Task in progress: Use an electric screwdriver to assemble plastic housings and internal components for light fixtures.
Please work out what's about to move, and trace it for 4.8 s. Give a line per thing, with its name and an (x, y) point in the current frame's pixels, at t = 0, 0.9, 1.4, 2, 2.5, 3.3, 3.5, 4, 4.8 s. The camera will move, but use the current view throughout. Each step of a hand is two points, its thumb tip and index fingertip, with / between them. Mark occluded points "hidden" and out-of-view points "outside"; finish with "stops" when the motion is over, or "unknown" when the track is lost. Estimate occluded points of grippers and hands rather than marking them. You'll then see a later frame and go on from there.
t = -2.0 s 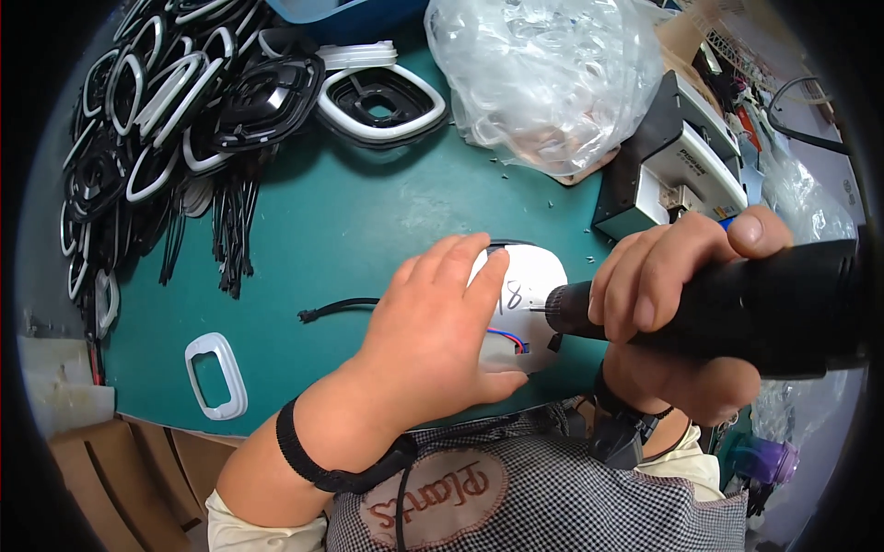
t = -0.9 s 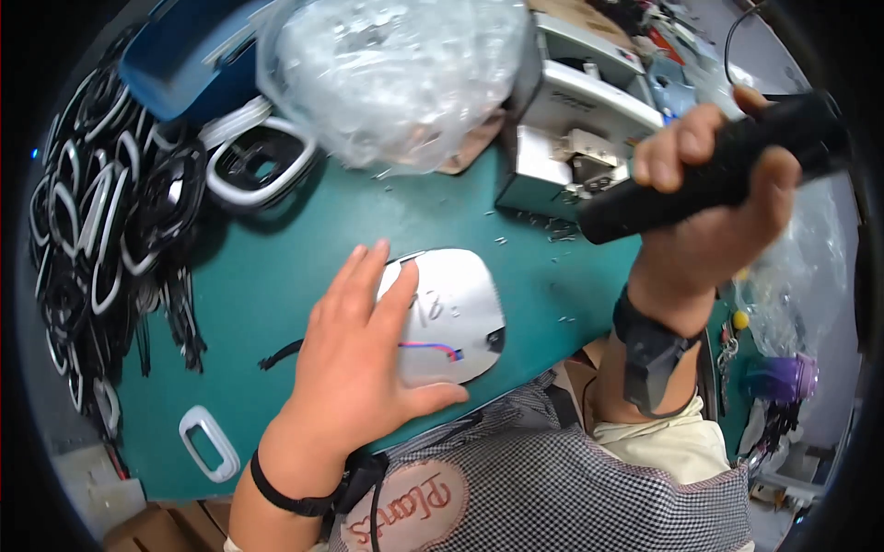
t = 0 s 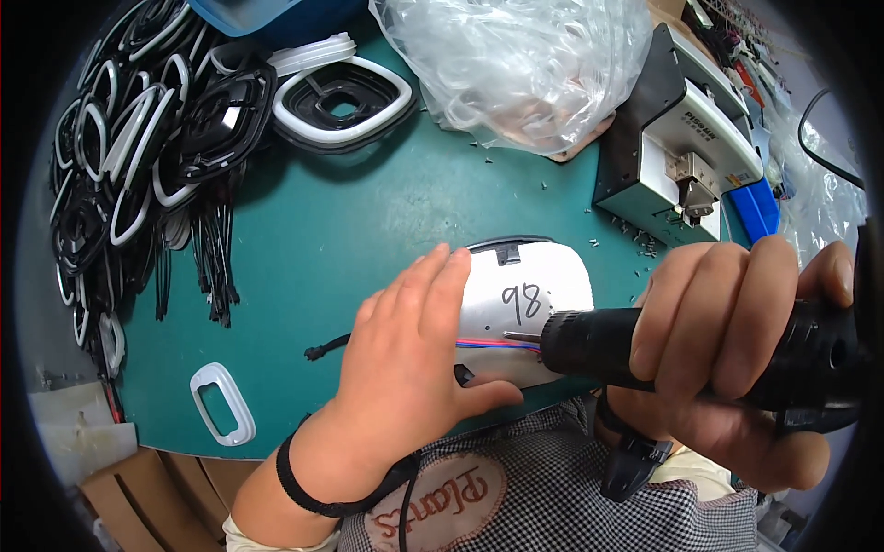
black electric screwdriver: (718, 353) (678, 337) (758, 339) (733, 390) (728, 375) (690, 376) (671, 423) (669, 423) (716, 335)
left hand: (490, 395)/(459, 255) (502, 392)/(463, 257) (490, 375)/(500, 313) (512, 425)/(524, 373) (500, 380)/(468, 250) (504, 378)/(466, 250) (505, 376)/(464, 250) (512, 381)/(469, 250) (511, 382)/(468, 252)
right hand: (743, 512)/(832, 266) (749, 507)/(817, 219) unknown

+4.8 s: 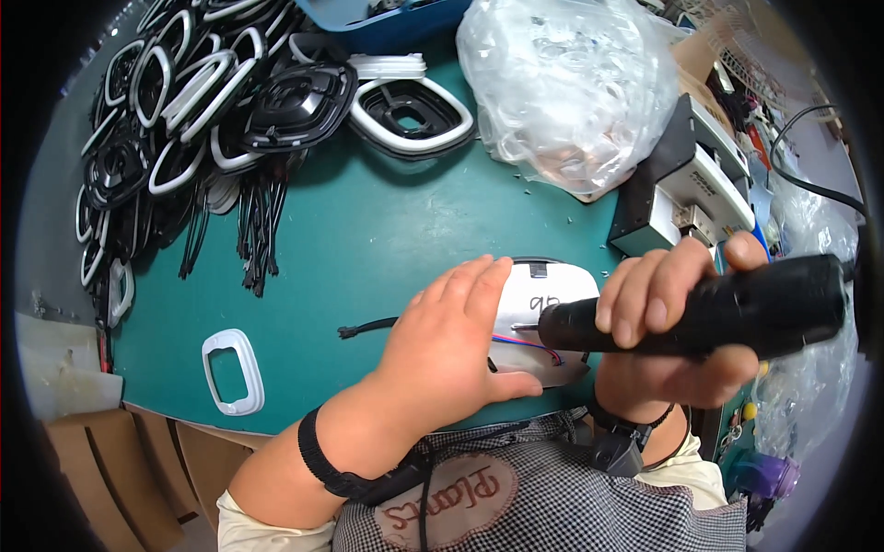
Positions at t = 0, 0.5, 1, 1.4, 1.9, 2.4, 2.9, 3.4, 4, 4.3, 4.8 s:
black electric screwdriver: (698, 313) (764, 349) (756, 337) (714, 267) (701, 255) (664, 272) (670, 261) (683, 258) stops
wired light assembly with silver plate marked 98: (530, 322) (531, 318) (452, 352) (160, 424) (244, 489) hidden hidden hidden hidden hidden hidden
black square plastic housing: (298, 105) (298, 105) (298, 105) (298, 105) (298, 105) (298, 105) (304, 107) (368, 147) (425, 305) (436, 304) (461, 313)
left hand: (522, 384)/(504, 263) (526, 390)/(517, 258) (452, 427)/(423, 322) (193, 441)/(144, 444) (234, 484)/(244, 486) (180, 376)/(166, 359) (289, 143)/(286, 112) (339, 214)/(348, 172) (393, 320)/(389, 290) (440, 356)/(433, 326) (441, 357)/(458, 326)
right hand: (752, 400)/(742, 215) (809, 418)/(819, 287) (808, 384)/(799, 272) (790, 275)/(753, 231) (775, 251)/(738, 183) (702, 294)/(683, 191) (700, 273)/(674, 197) (691, 278)/(673, 204) (710, 259)/(691, 195) (710, 260)/(688, 192) (699, 261)/(684, 192)

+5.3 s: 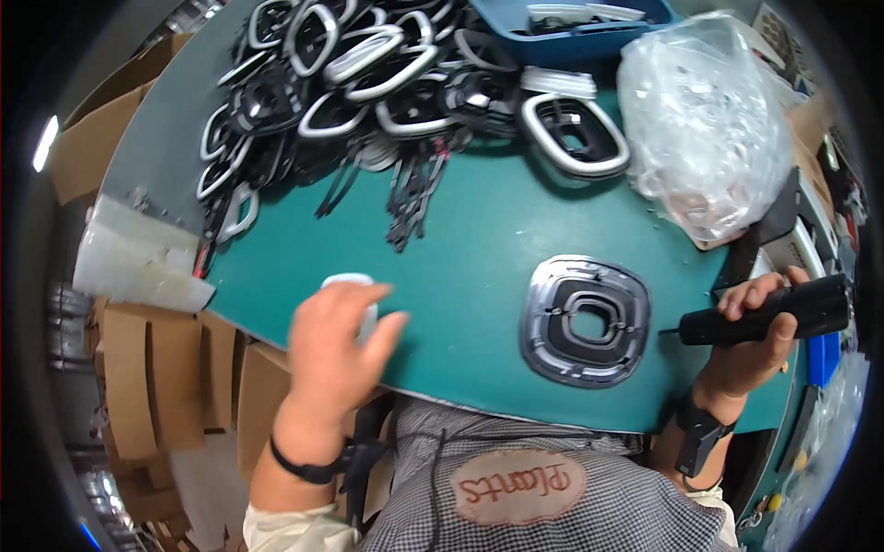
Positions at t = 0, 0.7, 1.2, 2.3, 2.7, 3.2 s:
black electric screwdriver: (762, 312) (777, 308) (776, 308) (778, 307) (823, 376) (855, 357)
white square plastic ring: (348, 305) (368, 260) (571, 327) (564, 325) stops
left hand: (393, 320)/(381, 295) (356, 299)/(355, 288) (540, 368)/(549, 359) (555, 357)/(579, 280) (553, 364)/(580, 285) (568, 367)/(603, 291)

